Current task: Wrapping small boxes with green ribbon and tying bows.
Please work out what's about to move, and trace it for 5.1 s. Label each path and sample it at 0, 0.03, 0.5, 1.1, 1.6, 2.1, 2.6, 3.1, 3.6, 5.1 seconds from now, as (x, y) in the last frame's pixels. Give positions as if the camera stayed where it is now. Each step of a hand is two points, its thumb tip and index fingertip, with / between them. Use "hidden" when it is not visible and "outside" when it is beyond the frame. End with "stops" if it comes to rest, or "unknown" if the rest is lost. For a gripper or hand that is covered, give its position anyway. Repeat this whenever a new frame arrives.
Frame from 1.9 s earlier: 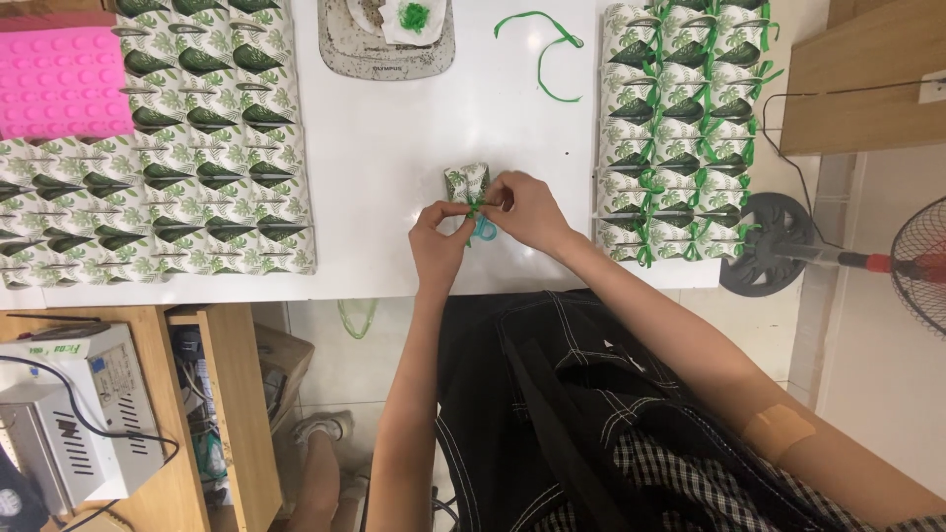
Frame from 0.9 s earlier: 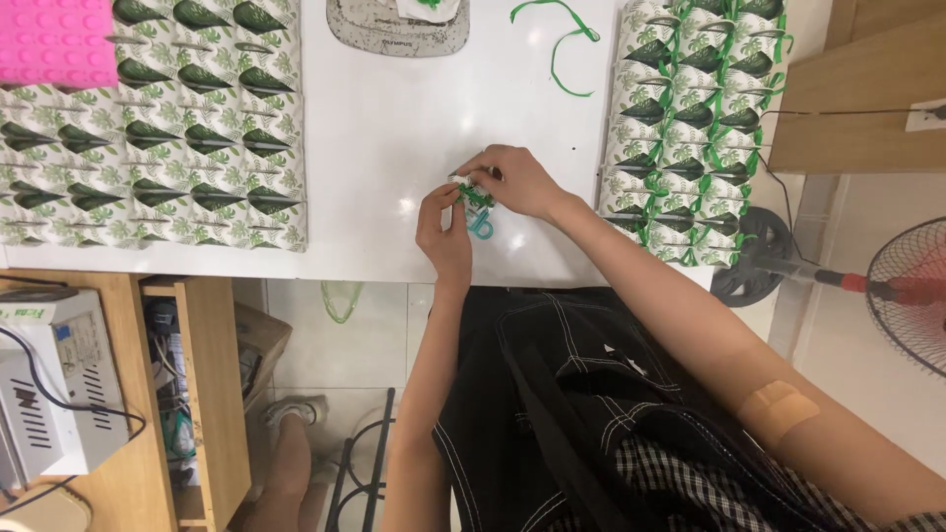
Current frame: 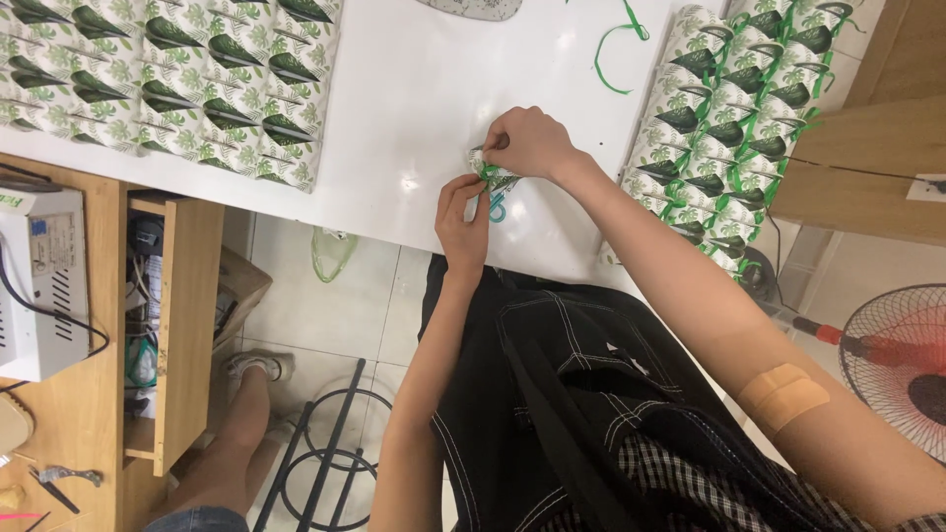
small leaf-patterned gift box with green ribbon: (491, 167) (490, 167) (492, 169) (496, 167) (515, 158) stops
left hand: (485, 192)/(481, 184) (485, 191)/(481, 184) (488, 193)/(486, 186) (497, 198)/(466, 168) (504, 185)/(501, 129) (512, 184)/(517, 138) (512, 185)/(515, 141) (502, 182)/(501, 175) (505, 184)/(499, 179) (513, 186)/(504, 186)
right hand: (490, 157)/(491, 155) (490, 158)/(491, 155) (490, 147)/(492, 147) (497, 137)/(495, 132) (512, 198)/(536, 141) (515, 181)/(528, 140) (521, 182)/(532, 139) (525, 192)/(527, 191) (520, 181)/(514, 189) (532, 151)/(531, 142)

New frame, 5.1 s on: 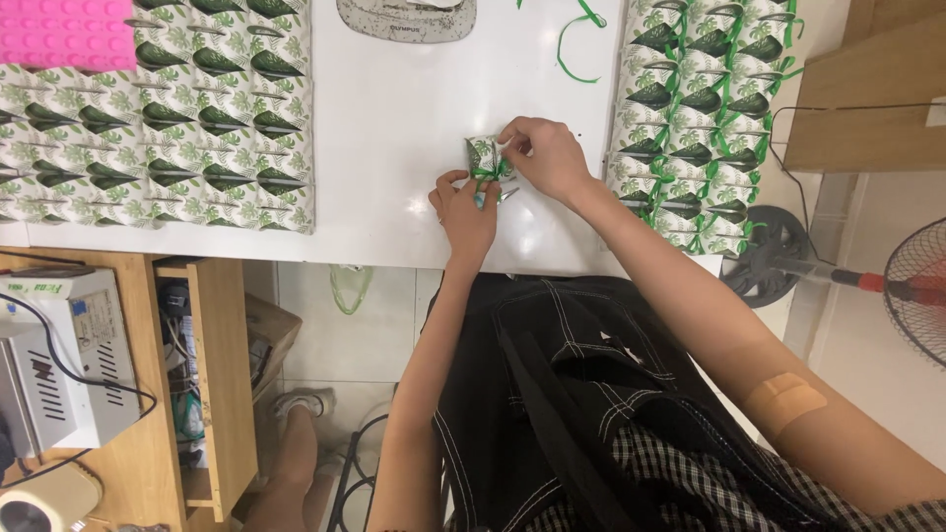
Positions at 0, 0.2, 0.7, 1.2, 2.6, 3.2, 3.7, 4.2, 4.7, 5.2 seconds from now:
left hand: (496, 187)/(488, 189) (496, 187)/(488, 188) (489, 190)/(479, 185) (485, 191)/(478, 188) (495, 188)/(481, 141) (497, 181)/(490, 136) (492, 162)/(469, 122) stops
right hand: (507, 150)/(505, 142) (488, 135)/(486, 126) (482, 177)/(475, 171) (477, 165)/(475, 159) (505, 184)/(507, 186) (502, 156)/(502, 151) (499, 187)/(491, 189) (491, 184)/(484, 189) (492, 194)/(488, 198) (501, 179)/(496, 178)

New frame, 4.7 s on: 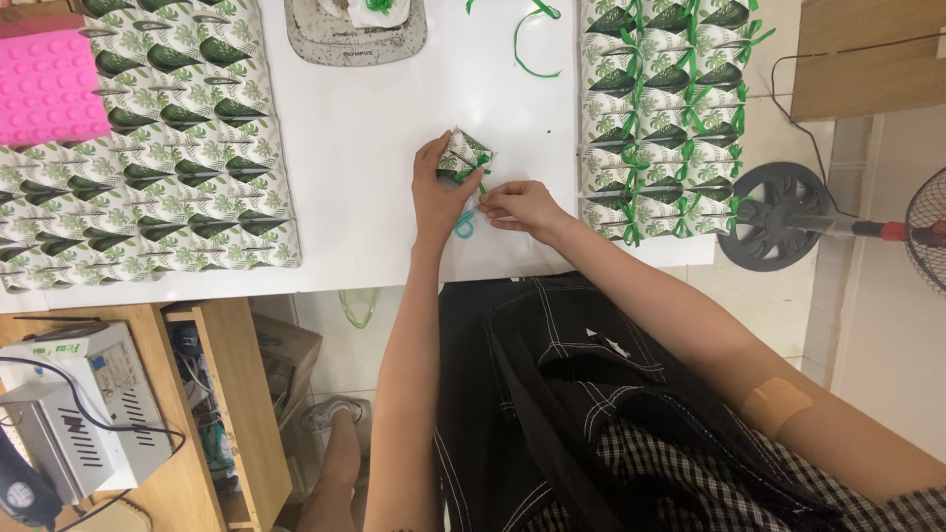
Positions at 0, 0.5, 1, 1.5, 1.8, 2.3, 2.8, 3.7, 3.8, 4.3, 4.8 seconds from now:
left hand: (479, 172)/(449, 131) (478, 174)/(452, 133) (477, 177)/(454, 133) (474, 178)/(450, 132) (469, 187)/(444, 129) (450, 172)/(438, 173) (461, 174)/(447, 188) (460, 177)/(449, 174) (462, 180)/(451, 177) (458, 178)/(445, 189) (455, 177)/(450, 188)
right hand: (486, 197)/(483, 202) (492, 181)/(489, 180) (495, 177)/(494, 177) (497, 175)/(501, 165) (485, 183)/(479, 157) (483, 184)/(480, 168) (480, 180)/(497, 168) (484, 171)/(489, 166) stops

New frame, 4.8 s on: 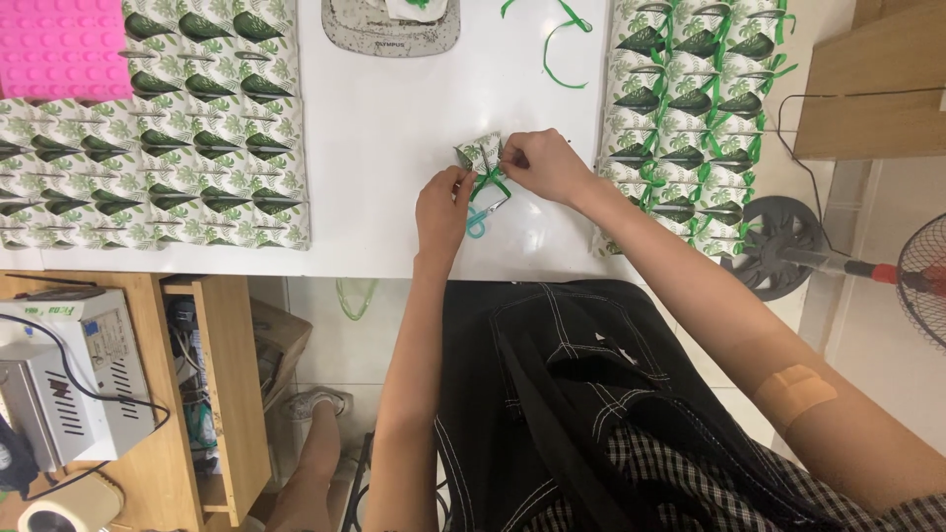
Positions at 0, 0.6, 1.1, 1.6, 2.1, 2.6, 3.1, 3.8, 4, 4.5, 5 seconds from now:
small teal-handled scissors: (482, 216) (482, 216) (482, 216) (482, 216) (482, 216) (482, 216) (482, 216) (488, 224) (494, 216) (511, 217) (509, 227)
left hand: (474, 174)/(468, 185) (472, 171)/(463, 182) (471, 172)/(451, 124) (496, 180)/(496, 135) (495, 160)/(475, 128) (494, 156)/(471, 124) (493, 154)/(472, 120) (493, 198)/(472, 103) (485, 196)/(434, 122) (467, 181)/(451, 118) (439, 186)/(459, 190)
right hand: (505, 168)/(509, 163) (508, 163)/(509, 160) (527, 160)/(530, 151) (505, 171)/(505, 159) (492, 181)/(505, 176) (500, 177)/(499, 178) (495, 183)/(501, 188) (490, 245)/(459, 214) (495, 250)/(480, 233) (519, 234)/(520, 222) (526, 234)/(527, 215)

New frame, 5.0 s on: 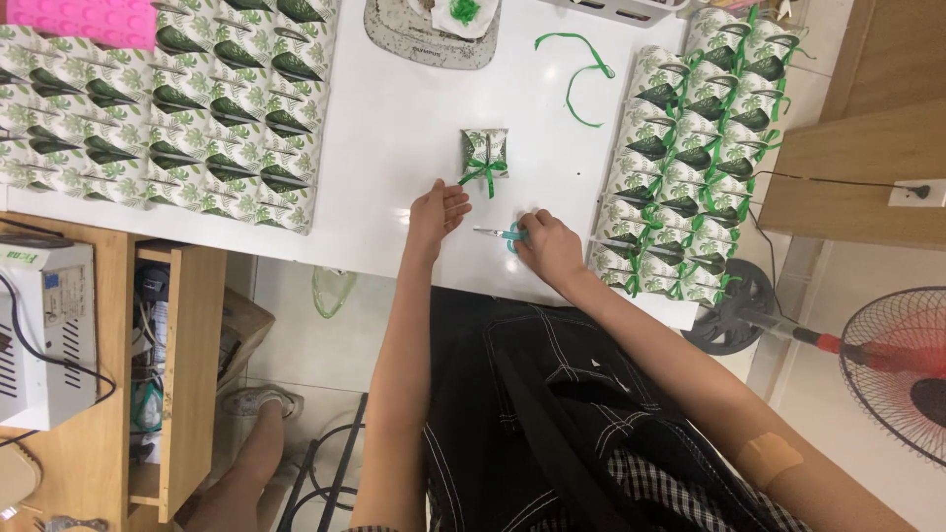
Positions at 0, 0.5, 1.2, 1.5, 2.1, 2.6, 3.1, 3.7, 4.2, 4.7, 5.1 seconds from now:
small leaf-patterned gift box with green ribbon: (483, 154) (483, 154) (483, 154) (483, 154) (483, 154) (483, 154) (483, 154) (495, 171) (492, 176) (476, 190) (474, 190)
small teal-handled scissors: (506, 233) (523, 246) (486, 212) (483, 209) (481, 210) (480, 208) (531, 244) (536, 234) (528, 213) stops
left hand: (440, 183)/(458, 192) (455, 188)/(461, 188) (450, 186)/(461, 185) (449, 186)/(461, 185) (446, 177)/(460, 180) (434, 173)/(460, 174) (458, 161)/(450, 150) (485, 191)/(493, 151) (514, 175)/(509, 170) (511, 190)/(504, 184) (508, 189)/(506, 187)
right hand: (518, 245)/(523, 227) (528, 257)/(541, 248) (481, 216)/(485, 231) (477, 211)/(484, 229) (475, 211)/(483, 230) (476, 211)/(484, 232) (539, 247)/(533, 260) (546, 234)/(535, 248) (539, 215)/(535, 227) stops

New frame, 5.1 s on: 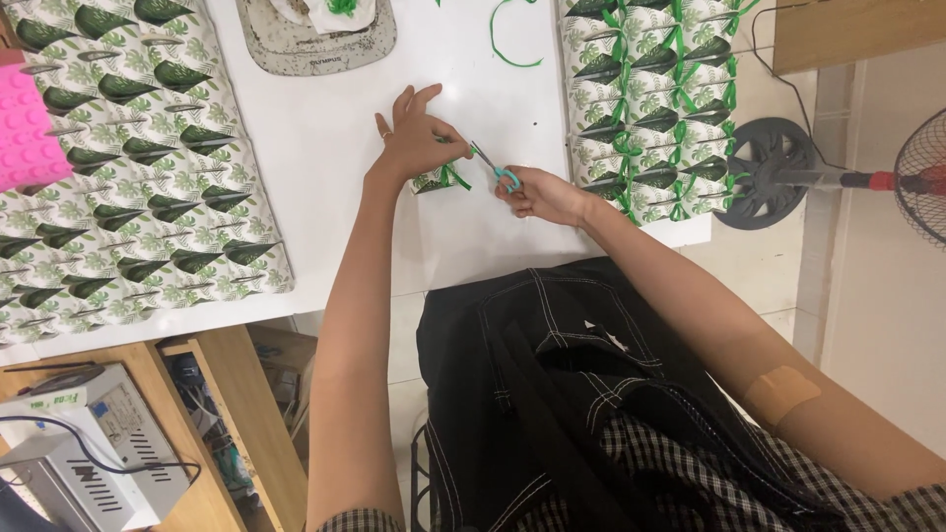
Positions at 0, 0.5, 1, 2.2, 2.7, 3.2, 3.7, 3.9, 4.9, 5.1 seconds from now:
left hand: (467, 160)/(464, 156) (467, 162)/(462, 159) (466, 161)/(462, 159) (465, 156)/(459, 158) (449, 143)/(422, 113) (462, 152)/(457, 149) (465, 156)/(458, 154) stops

